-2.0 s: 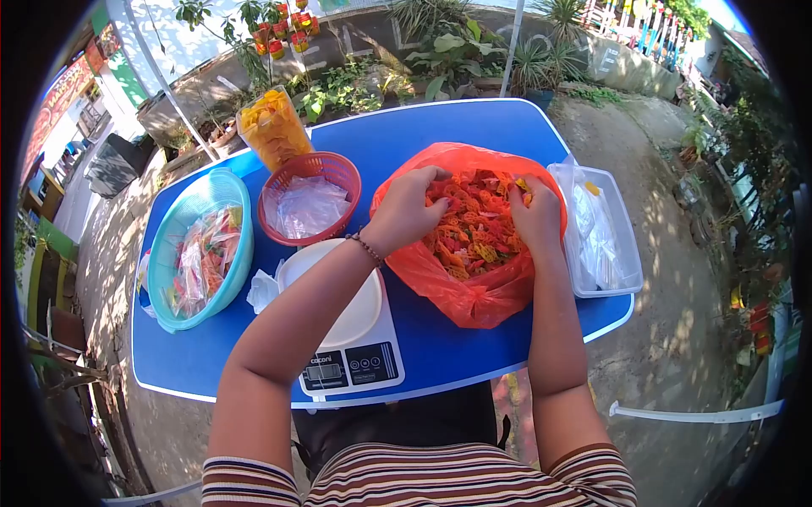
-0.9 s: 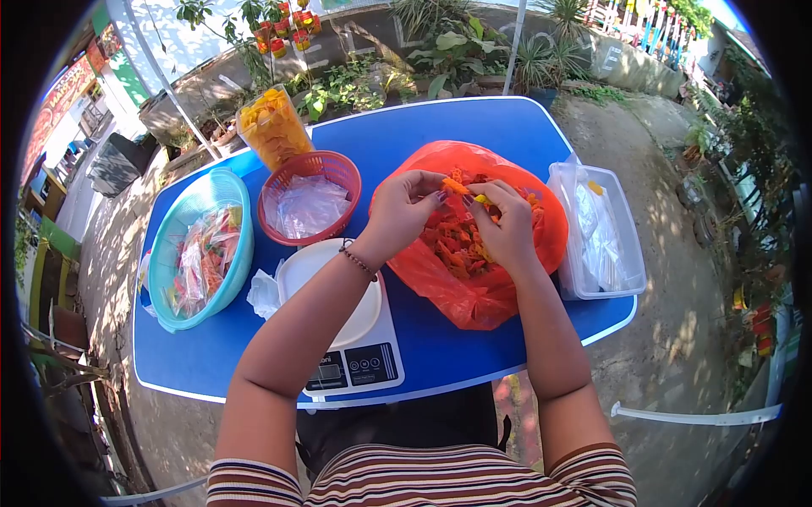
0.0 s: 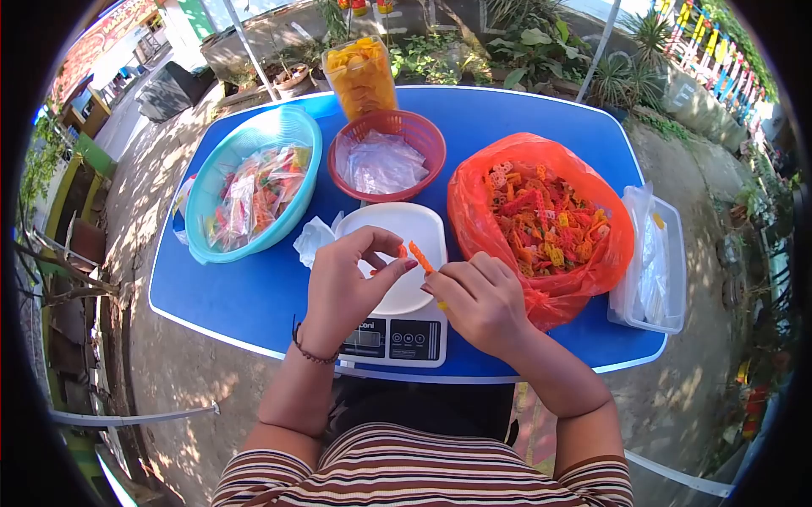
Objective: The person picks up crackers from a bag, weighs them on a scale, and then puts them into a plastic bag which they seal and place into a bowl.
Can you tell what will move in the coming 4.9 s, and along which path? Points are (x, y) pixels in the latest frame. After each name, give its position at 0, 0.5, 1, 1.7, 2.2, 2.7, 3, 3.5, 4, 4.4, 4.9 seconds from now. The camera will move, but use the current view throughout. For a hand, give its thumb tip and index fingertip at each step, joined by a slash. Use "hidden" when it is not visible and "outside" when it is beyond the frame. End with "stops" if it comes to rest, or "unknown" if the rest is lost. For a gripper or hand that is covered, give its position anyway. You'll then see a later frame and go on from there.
yellow lattice cracker: (441, 305) (418, 269) (393, 269) (393, 269) (393, 269) (393, 269) (393, 269) (393, 269) (393, 269) (393, 269) (390, 260)
curved orange cracker: (402, 251) (375, 265) (372, 266) stops
small clear zip bag: hidden hidden hidden hidden hidden hidden hidden hidden (359, 188) (365, 208) (354, 208)
left hand: (413, 266)/(398, 246) (388, 271)/(384, 254) (398, 274)/(401, 254) (504, 299)/(503, 275) (491, 284)/(494, 258) (399, 258)/(399, 247) (377, 244)/(378, 231) (357, 238)/(361, 223) (319, 200)/(322, 177) (360, 220)/(354, 197) (347, 211)/(345, 197)
right hand: (438, 295)/(434, 279) (432, 279)/(425, 264) (449, 271)/(448, 257) (543, 210)/(546, 195) (543, 213)/(544, 191) (444, 291)/(435, 279) (455, 275)/(453, 262) (428, 273)/(421, 257) (336, 191)/(354, 177) (383, 227)/(366, 211) (387, 265)/(379, 246)

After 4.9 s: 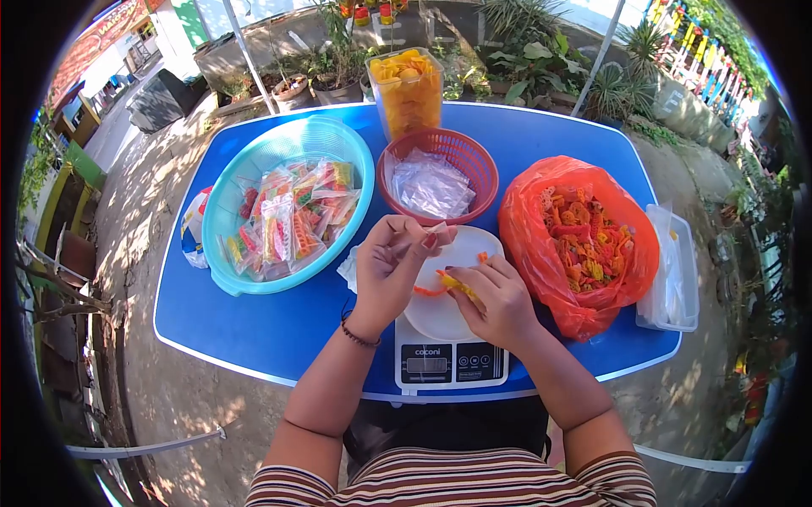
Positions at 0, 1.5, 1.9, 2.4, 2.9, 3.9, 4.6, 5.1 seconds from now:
yellow lattice cracker: (457, 285) (439, 275) (443, 277) (447, 302) (444, 303) (445, 278) (446, 284) (452, 289)
straight orange lattice cracker: (482, 259) (482, 259) (482, 259) (482, 259) (482, 259) hidden (511, 245) (497, 253)
pinkish-red lattice cracker: hidden (492, 268) (480, 258) (492, 256) (508, 250) (435, 273) hidden hidden
small clear zip bag: (438, 236) (436, 262) (440, 270) (451, 286) (449, 286) (443, 260) (449, 269) (453, 275)
left hand: (432, 238)/(425, 223) (415, 223)/(440, 227) (441, 242)/(449, 231) (467, 280)/(464, 261) (467, 282)/(460, 262) (431, 236)/(444, 234) (454, 264)/(454, 247) (464, 276)/(453, 254)
right hand: (459, 291)/(453, 272) (491, 267)/(492, 249) (490, 268)/(488, 250) (517, 262)/(524, 249) (527, 256)/(532, 246) (484, 269)/(478, 251) (523, 254)/(533, 228) (514, 263)/(521, 237)

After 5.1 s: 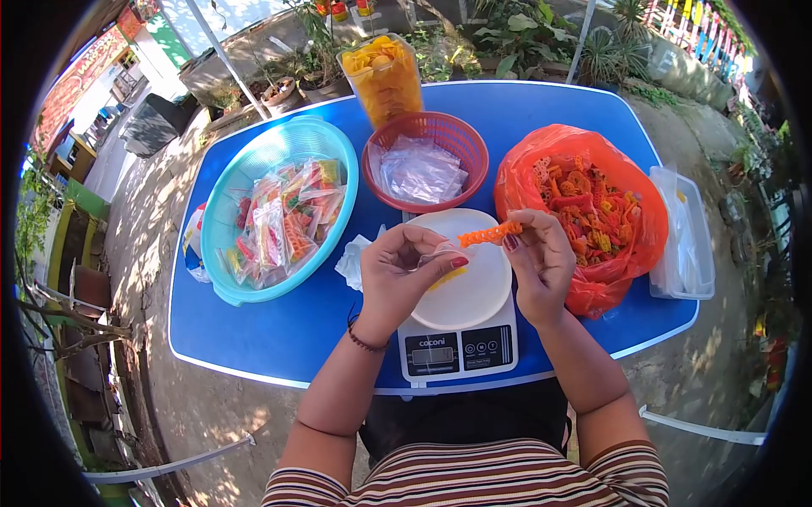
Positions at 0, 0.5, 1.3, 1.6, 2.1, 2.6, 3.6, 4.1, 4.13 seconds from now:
yellow lattice cracker: (448, 276) (453, 276) (430, 253) (436, 267) (442, 271) (448, 275) (454, 281) (444, 288) (443, 288)
straight orange lattice cracker: (490, 234) (478, 241) (415, 257) hidden hidden hidden (446, 278) stops
curved orange cracker: hidden hidden (452, 255) (494, 226) (482, 237) (481, 223) (471, 236) hidden hidden
small clear zip bag: (445, 262) (450, 261) (421, 240) (437, 252) (446, 257) (450, 261) (453, 266) (447, 273) (447, 274)
left hand: (457, 262)/(443, 240) (449, 251)/(454, 236) (408, 220)/(416, 213) (440, 245)/(433, 226) (464, 265)/(455, 236) (448, 248)/(457, 234) stops
right hand: (508, 243)/(513, 215) (497, 249)/(495, 225) (468, 268)/(461, 252) (513, 233)/(513, 213) (496, 243)/(510, 233) (496, 248)/(504, 230) (488, 256)/(487, 238) (468, 276)/(463, 258) (468, 276)/(462, 259)

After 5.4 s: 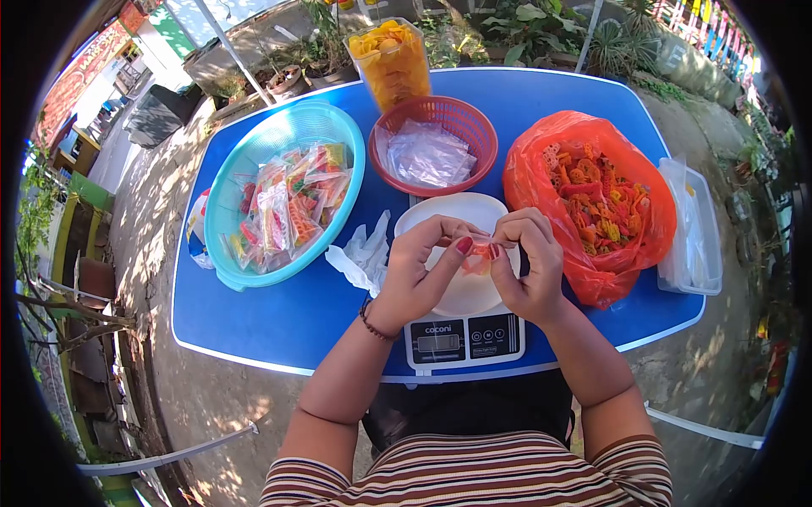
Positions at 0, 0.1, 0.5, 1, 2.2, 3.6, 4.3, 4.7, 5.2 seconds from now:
curved orange cracker: (475, 257) (473, 263) (475, 253) (470, 201) hidden hidden hidden hidden hidden
small clear zip bag: (475, 255) (473, 258) (478, 248) (478, 211) (275, 188) hidden hidden hidden hidden
left hand: (465, 243)/(469, 237) (467, 247)/(472, 240) (460, 237)/(463, 232) (462, 235)/(443, 189) (445, 252)/(406, 170) (574, 249)/(566, 232) (607, 202)/(610, 180) (590, 211)/(579, 194) (573, 206)/(588, 198)
right hand: (497, 247)/(500, 244) (491, 248)/(495, 245) (487, 245)/(496, 222) (488, 238)/(505, 222) (439, 212)/(426, 196) (614, 212)/(612, 187) (625, 192)/(627, 166) (617, 200)/(614, 187) (603, 202)/(603, 172)

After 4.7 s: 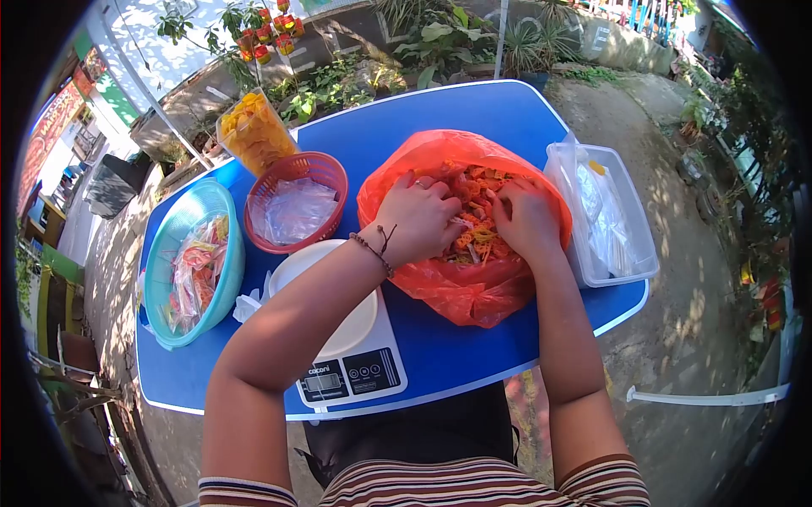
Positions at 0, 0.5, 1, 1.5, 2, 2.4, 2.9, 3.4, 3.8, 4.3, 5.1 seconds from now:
white lattice cracker: hidden hidden hidden hidden hidden hidden (418, 174) (358, 240) hidden hidden (320, 304)
white lattice cracker: hidden hidden hidden hidden hidden hidden (453, 198) (467, 216) (368, 296) (358, 306) (358, 306)
left hand: (458, 228)/(449, 213) (441, 228)/(460, 214) (443, 222)/(442, 198) (452, 205)/(447, 192) (434, 201)/(440, 185) (457, 187)/(449, 180) (424, 175)/(426, 170) (350, 225)/(357, 208) (304, 283)/(299, 268) (305, 290)/(297, 269) (330, 283)/(327, 261)
right hand: (498, 207)/(495, 193) (484, 213)/(480, 181) (490, 215)/(482, 197) (466, 176)/(470, 160) (470, 191)/(472, 184) (475, 171)/(474, 170) (450, 197)/(451, 183) (417, 218)/(428, 219) (341, 285)/(343, 275) (335, 283)/(315, 262) (346, 292)/(349, 284)

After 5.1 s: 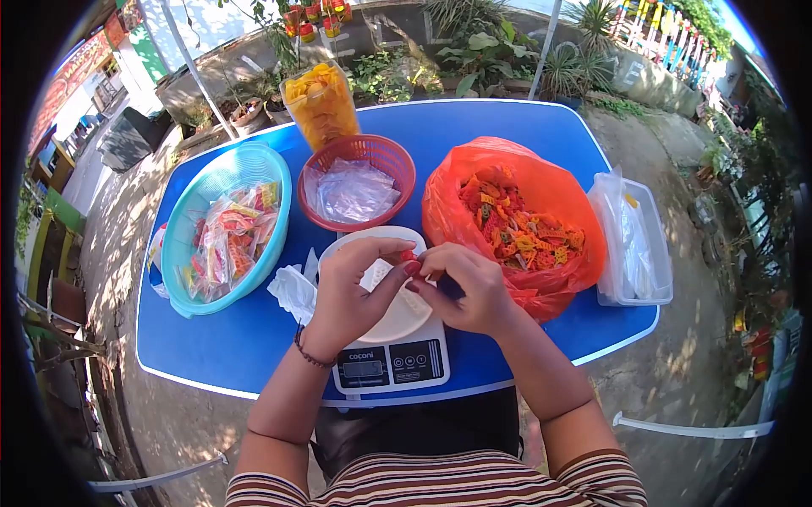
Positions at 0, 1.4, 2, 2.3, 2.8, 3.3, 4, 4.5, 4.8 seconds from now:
red lattice cracker: hidden hidden (410, 244) (371, 295) (390, 293) stops
yellow lattice cracker: hidden hidden (491, 209) (392, 284) stops
small clear zip bag: hidden hidden hidden hidden hidden hidden (346, 195) (362, 229) (365, 278)
left hand: (407, 268)/(412, 245) (489, 202)/(477, 196) (419, 221)/(416, 209) (379, 276)/(377, 263) (338, 250)/(336, 227) (322, 247)/(322, 229) (306, 239)/(318, 226) (354, 276)/(344, 261) (341, 287)/(338, 261)
right hand: (422, 278)/(430, 270) (524, 209)/(522, 193) (496, 221)/(500, 198) (412, 287)/(401, 273) (411, 285)/(401, 274) (390, 271)/(381, 262) (355, 191)/(354, 186) (381, 242)/(392, 227) (382, 291)/(389, 277)

